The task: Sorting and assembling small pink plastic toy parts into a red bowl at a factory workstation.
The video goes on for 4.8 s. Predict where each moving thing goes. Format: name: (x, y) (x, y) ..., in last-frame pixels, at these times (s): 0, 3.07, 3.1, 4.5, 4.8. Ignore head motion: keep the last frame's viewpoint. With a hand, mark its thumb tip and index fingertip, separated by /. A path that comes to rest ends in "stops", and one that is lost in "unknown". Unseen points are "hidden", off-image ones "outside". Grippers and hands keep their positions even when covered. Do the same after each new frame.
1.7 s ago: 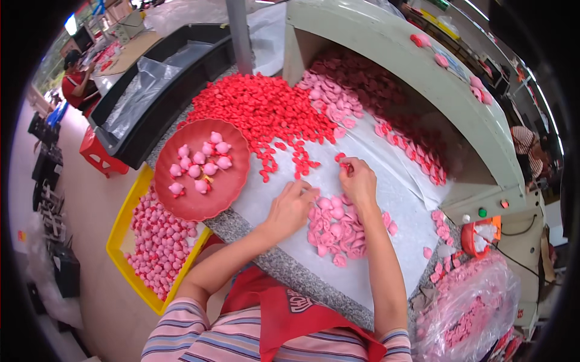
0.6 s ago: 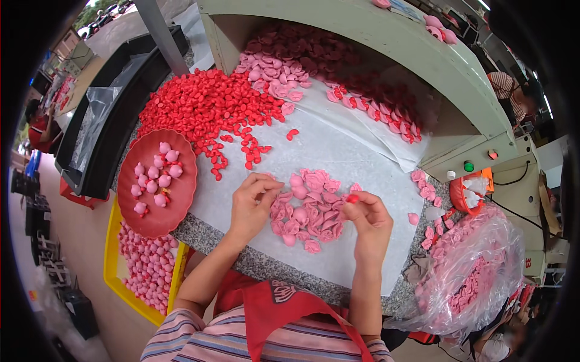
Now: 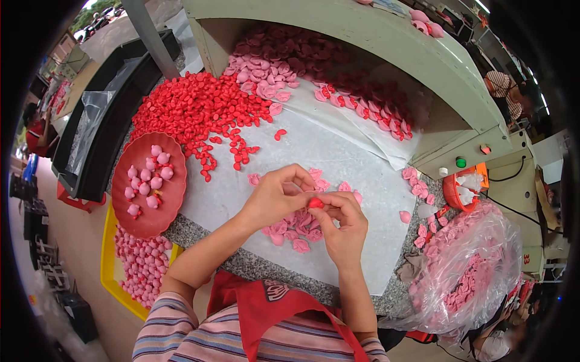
small red plastic piece: (280, 134) (279, 136) (282, 134) (291, 160) (284, 157)
left hand: (307, 193)/(308, 186) (256, 191)/(265, 182) (256, 189)/(264, 180) (252, 198)/(251, 181) (253, 202)/(252, 183)
right hand: (316, 209)/(322, 196) (279, 144)/(286, 135) (280, 141)/(287, 132) (308, 156)/(310, 151) (281, 162)/(289, 157)

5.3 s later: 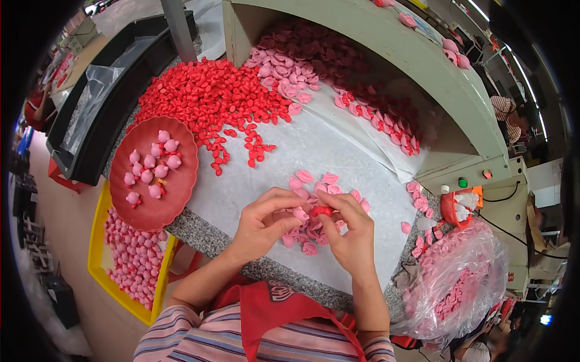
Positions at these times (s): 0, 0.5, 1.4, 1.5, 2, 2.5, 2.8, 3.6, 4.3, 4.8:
small red plastic piece: (321, 211) (319, 223) (316, 229) (322, 233) (344, 200) hidden hidden hidden hidden hidden
pink plastic toy shell: (300, 214) (304, 224) (307, 226) (311, 230) (335, 192) hidden hidden hidden hidden hidden
small red plastic piece: hidden hidden hidden hidden hidden hidden hidden (284, 169) (352, 196) (334, 221)
pink plastic toy shell: hidden hidden hidden hidden hidden hidden hidden hidden (324, 179) (321, 219)
left hand: (296, 221)/(303, 200) (301, 232)/(310, 212) (308, 237)/(310, 219) (309, 238)/(311, 222) (333, 193)/(333, 183) (350, 79)/(356, 75) (254, 143)/(257, 135) (282, 170)/(284, 162) (318, 185)/(323, 177) (315, 224)/(323, 211)
right hand: (319, 220)/(315, 199) (315, 233)/(318, 209) (318, 243)/(325, 219) (316, 242)/(325, 217) (327, 201)/(345, 188) (314, 169)/(312, 158) (274, 152)/(274, 143) (302, 173)/(307, 163) (353, 200)/(350, 186) (334, 229)/(338, 211)

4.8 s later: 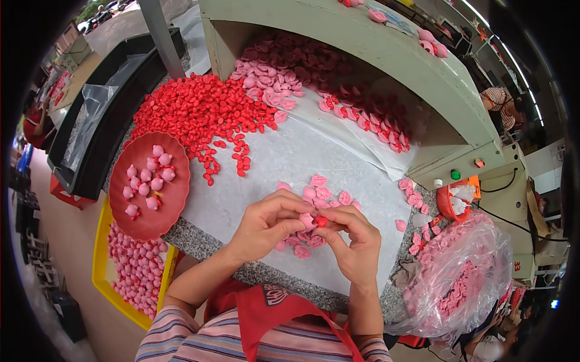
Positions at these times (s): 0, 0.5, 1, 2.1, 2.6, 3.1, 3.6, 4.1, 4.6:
pink plastic toy shell: (307, 220) (315, 221) (317, 226) hidden hidden hidden hidden hidden hidden
small red plastic piece: hidden hidden hidden hidden (315, 171) (340, 216) (339, 216) (327, 222) (329, 227)
pink plastic toy shell: hidden hidden hidden hidden hidden hidden (325, 204) (317, 223) (320, 221)
left hand: (302, 225)/(309, 212) (313, 228)/(317, 213) (317, 228)/(314, 218) (226, 166)/(225, 159) (260, 192)/(265, 182) (315, 179)/(318, 174) (321, 210)/(324, 197) (311, 220)/(323, 212) (314, 226)/(320, 210)
right hand: (321, 229)/(323, 210) (312, 236)/(320, 216) (316, 231)/(325, 219) (259, 171)/(260, 162) (316, 175)/(314, 167) (343, 215)/(338, 204) (333, 221)/(338, 206) (327, 230)/(329, 214) (322, 236)/(326, 220)

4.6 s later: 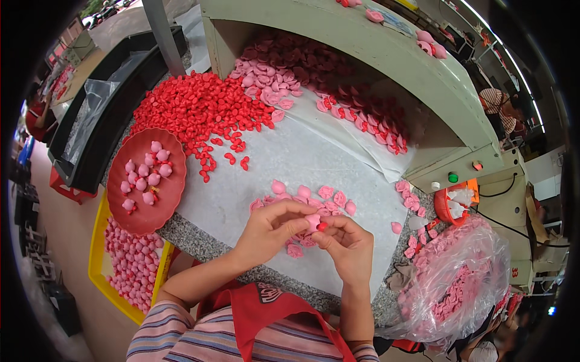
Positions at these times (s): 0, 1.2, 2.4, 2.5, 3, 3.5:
small red plastic piece: (322, 226) (371, 190) hidden hidden hidden hidden
pink plastic toy shell: (313, 221) (365, 185) hidden hidden hidden hidden
small red plastic piece: hidden hidden (294, 203) (290, 209) (297, 213) (299, 220)
pink plastic toy shell: hidden hidden hidden hidden (270, 208) (286, 219)
left hand: (306, 225)/(313, 210) (363, 185)/(363, 180) (255, 210)/(262, 202) (260, 215)/(267, 205) (269, 211)/(273, 198) (290, 227)/(287, 213)
right hand: (314, 235)/(319, 220) (361, 190)/(374, 184) (291, 202)/(289, 189) (289, 210)/(289, 195) (296, 217)/(297, 204) (291, 231)/(296, 217)

